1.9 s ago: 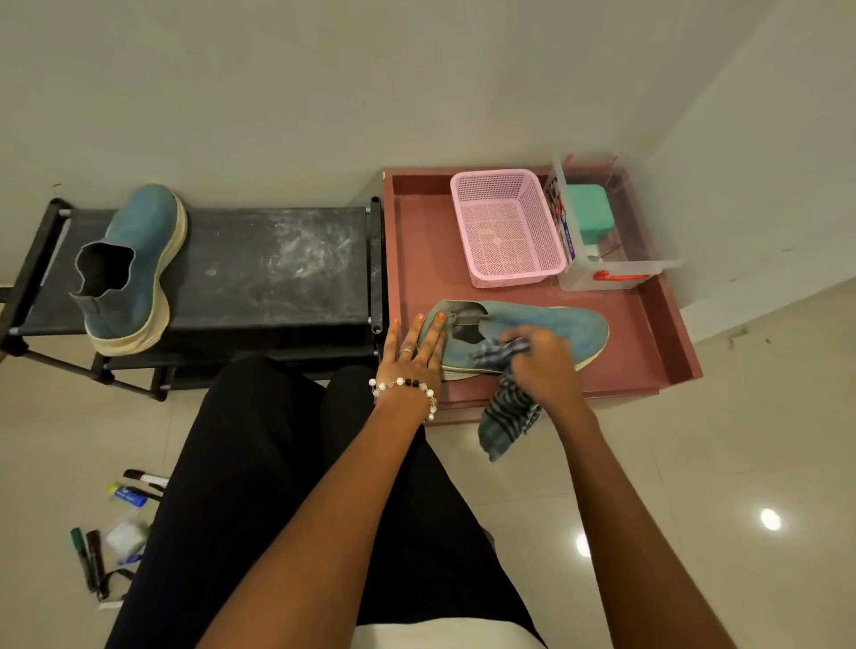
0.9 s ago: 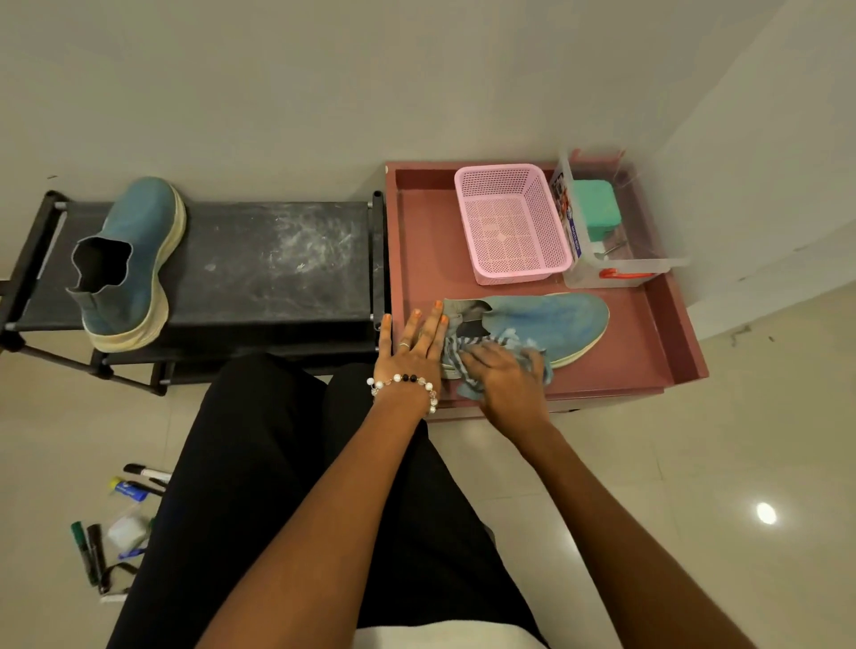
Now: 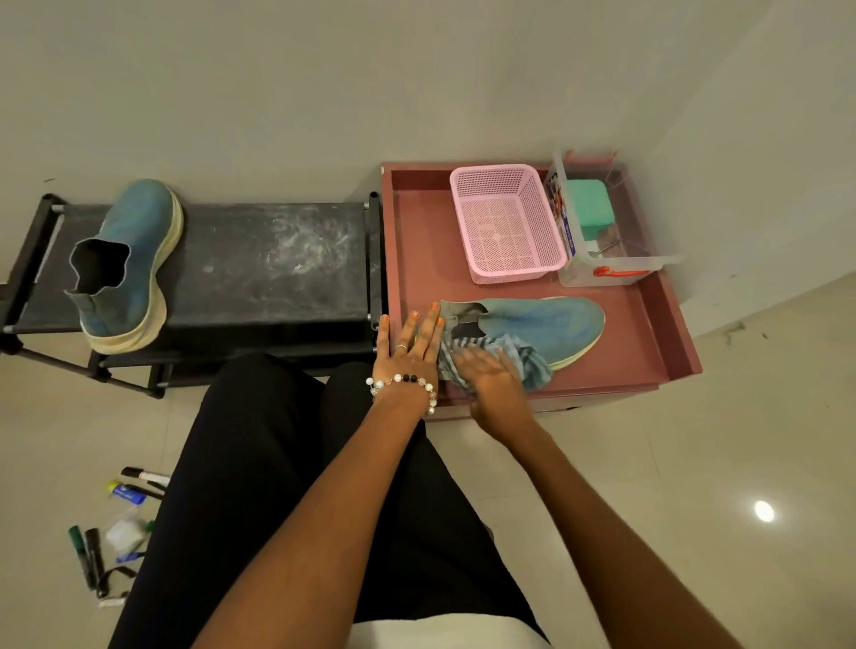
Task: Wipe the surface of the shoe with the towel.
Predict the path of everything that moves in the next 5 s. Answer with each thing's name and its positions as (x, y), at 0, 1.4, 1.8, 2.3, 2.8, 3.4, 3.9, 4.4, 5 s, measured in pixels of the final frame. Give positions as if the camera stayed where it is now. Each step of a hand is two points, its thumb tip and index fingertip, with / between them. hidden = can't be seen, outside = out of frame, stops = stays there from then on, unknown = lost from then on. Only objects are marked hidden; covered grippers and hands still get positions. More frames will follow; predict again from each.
blue slip-on shoe: (515, 332) (515, 346) (517, 344) (512, 345) (508, 343) (508, 343) (511, 345) stops
blue striped towel: (499, 360) (497, 376) (506, 376) (529, 399) (520, 370) (527, 385) (520, 391) (520, 389) (548, 424)
left hand: (416, 376)/(436, 312) (408, 381)/(433, 314) (414, 380)/(433, 314) (436, 345)/(440, 305) (450, 386)/(456, 346) (449, 396)/(457, 346) (443, 396)/(455, 347) (437, 411)/(456, 348) (436, 408)/(456, 349)
right hand: (469, 388)/(453, 345) (480, 403)/(473, 345) (451, 387)/(445, 339) (563, 376)/(552, 349) (486, 392)/(473, 357) (488, 380)/(480, 352) (495, 383)/(483, 350) (507, 393)/(486, 348) (560, 383)/(525, 368)

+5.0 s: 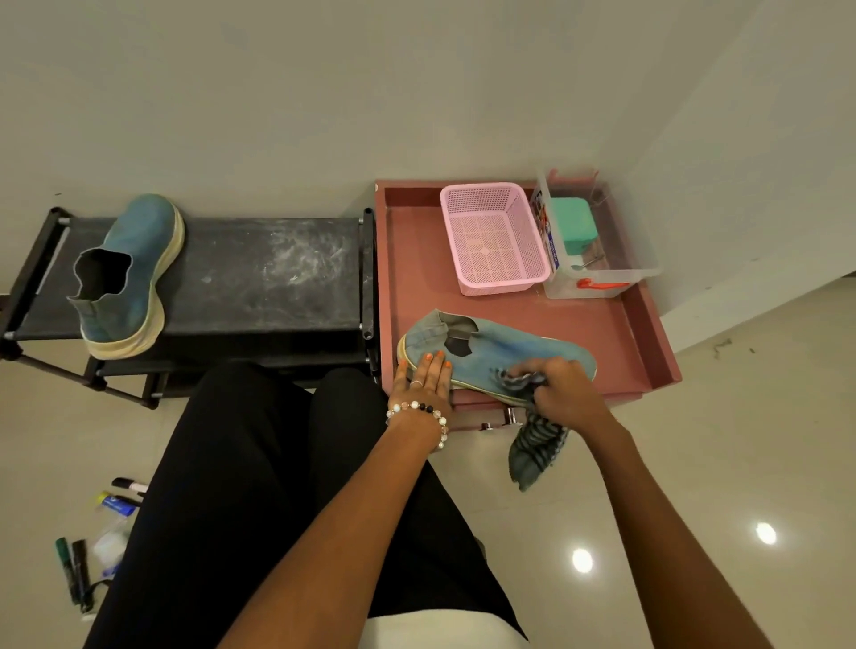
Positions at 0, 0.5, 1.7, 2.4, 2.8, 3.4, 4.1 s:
blue striped towel: (532, 428) (519, 371) (531, 380) (530, 373) (525, 369) (507, 396) (528, 412)
left hand: (424, 413)/(444, 356) (447, 388)/(453, 350) (441, 394)/(452, 351) (439, 398)/(451, 352) (439, 400)/(450, 354) (442, 394)/(450, 351) (441, 405)/(453, 354)
right hand: (544, 389)/(510, 374) (481, 419)/(475, 390) (510, 414)/(487, 376) (501, 400)/(473, 357) (485, 386)/(466, 348) (480, 400)/(464, 360) (532, 443)/(514, 384)

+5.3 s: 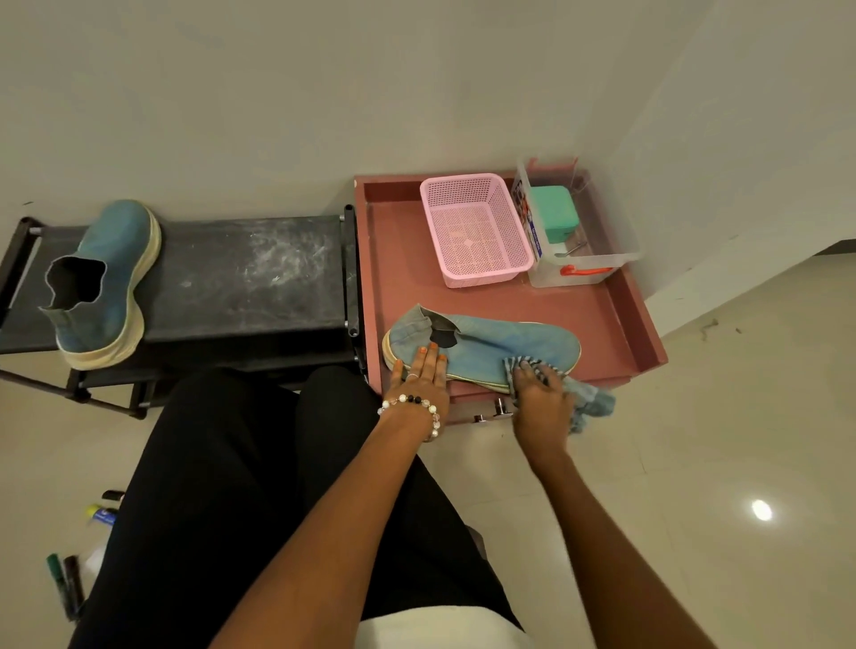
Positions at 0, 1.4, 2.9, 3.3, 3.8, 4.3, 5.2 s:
blue slip-on shoe: (481, 348) (483, 350) (486, 347) (505, 350) (512, 355) stops
blue striped towel: (562, 391) (462, 390) (551, 392) (533, 371) (489, 376) (491, 393) (552, 398)
left hand: (425, 401)/(438, 348) (434, 411)/(438, 351) (404, 355)/(441, 303) (438, 364)/(449, 332) (456, 374)/(469, 336) (464, 389)/(479, 335) (470, 385)/(495, 345)
right hand: (527, 420)/(517, 377) (462, 400)/(458, 355) (591, 367)/(582, 356) (537, 348)/(528, 330) (488, 418)/(476, 387) (502, 429)/(478, 401) (579, 400)/(556, 359)

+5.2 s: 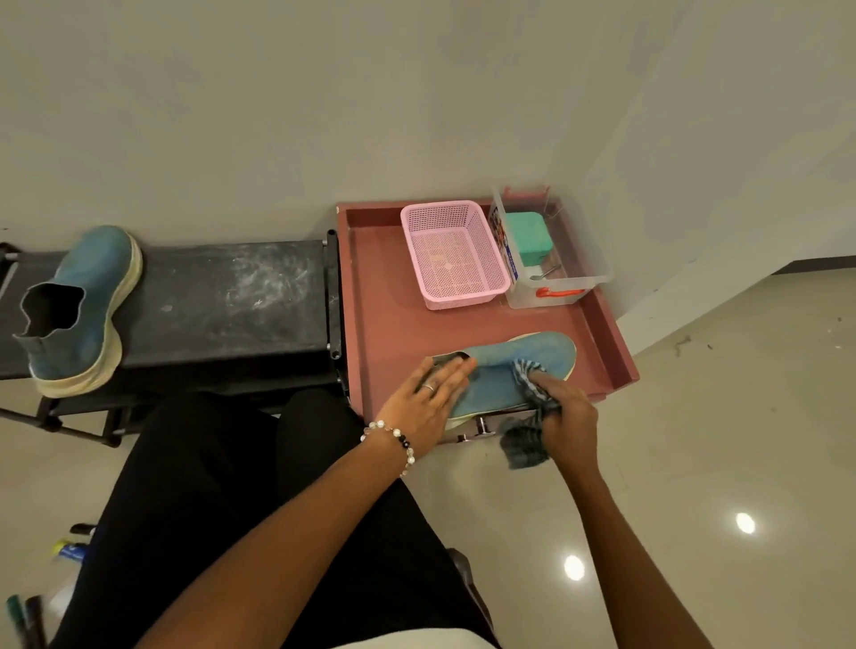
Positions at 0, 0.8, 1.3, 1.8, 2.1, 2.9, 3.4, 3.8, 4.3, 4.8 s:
blue slip-on shoe: (490, 379) (490, 367) (496, 372) (471, 359) (464, 353) (464, 351) (464, 351) (466, 350) (472, 341) (478, 347)
blue striped towel: (530, 416) (518, 427) (546, 403) (520, 350) (455, 370) (487, 366) (490, 361) (476, 373) (530, 365) (515, 361)
left hand: (449, 405)/(473, 366) (431, 385)/(425, 377) (453, 411)/(466, 377) (403, 386)/(418, 338) (398, 386)/(407, 339) (393, 380)/(401, 335) (397, 377)/(401, 336) (399, 376)/(402, 338) (436, 376)/(447, 356) (453, 376)/(458, 358)
right hand: (555, 418)/(532, 378) (547, 429)/(524, 385) (573, 400)/(553, 355) (494, 405)/(492, 352) (470, 408)/(456, 363) (499, 386)/(487, 348) (521, 364)/(488, 332) (495, 381)/(470, 344) (567, 329)/(560, 304) (534, 343)/(522, 322)

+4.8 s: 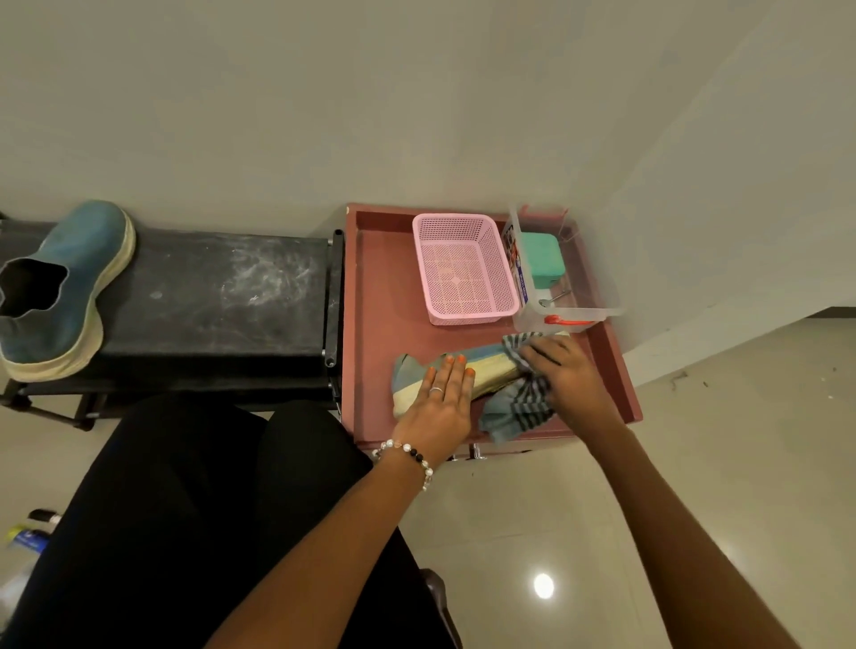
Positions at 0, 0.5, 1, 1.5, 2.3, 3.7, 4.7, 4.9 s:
blue slip-on shoe: (481, 372) (483, 375) (486, 375) (487, 378) (485, 377) (492, 418) (483, 412) (483, 412)
blue striped towel: (519, 391) (532, 392) (532, 395) (547, 398) (534, 372) (527, 476) (518, 428) (515, 429)
left hand: (453, 402)/(459, 381) (455, 403)/(467, 378) (455, 408)/(470, 380) (460, 415)/(472, 388) (457, 407)/(470, 375) (451, 425)/(472, 392) (435, 429)/(446, 388) (433, 426)/(444, 387)
right hand: (541, 374)/(530, 350) (568, 379)/(553, 347) (563, 377)/(549, 348) (584, 381)/(566, 352) (515, 385)/(508, 372) (569, 470)/(558, 434) (463, 448)/(448, 420) (487, 468)/(455, 429)

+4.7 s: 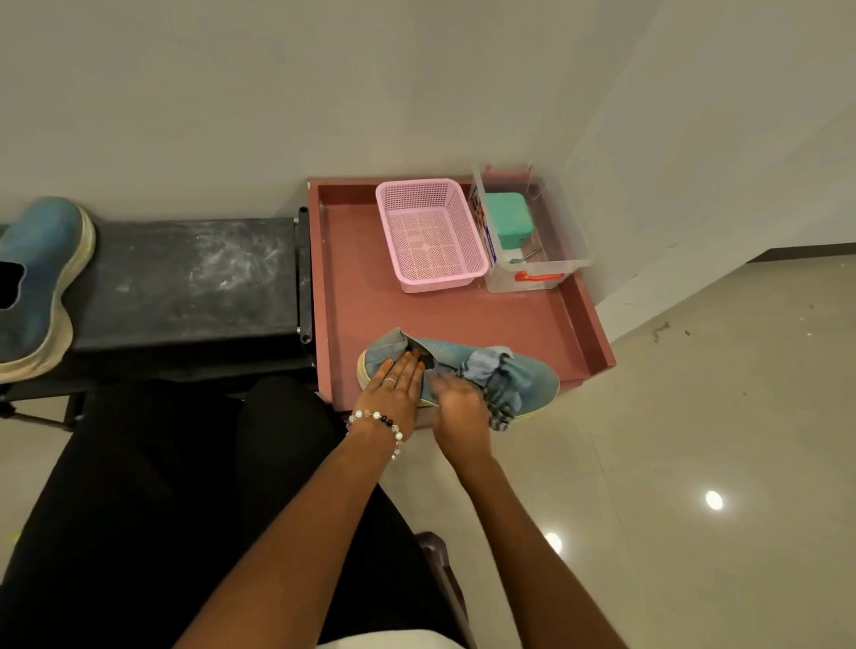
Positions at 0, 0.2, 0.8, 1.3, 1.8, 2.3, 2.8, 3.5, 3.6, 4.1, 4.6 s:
blue slip-on shoe: (457, 371) (458, 371) (438, 351) stops
blue striped towel: (492, 383) (490, 384) (473, 358) (469, 361) (477, 366) (478, 366) (474, 367) (489, 379) (529, 385) (464, 420) (484, 414)
left hand: (412, 392)/(420, 351) (409, 389)/(418, 351) (393, 365)/(400, 327) (390, 367)/(399, 330) (390, 370)/(399, 332) stops
right hand: (440, 406)/(424, 382) (466, 424)/(432, 390) (438, 409)/(421, 369) (444, 393)/(412, 349) (451, 400)/(424, 357) (437, 396)/(426, 366) (431, 392)/(419, 350) (455, 413)/(431, 363) (503, 419)/(477, 370) (470, 419)/(462, 371) (498, 427)/(488, 386)

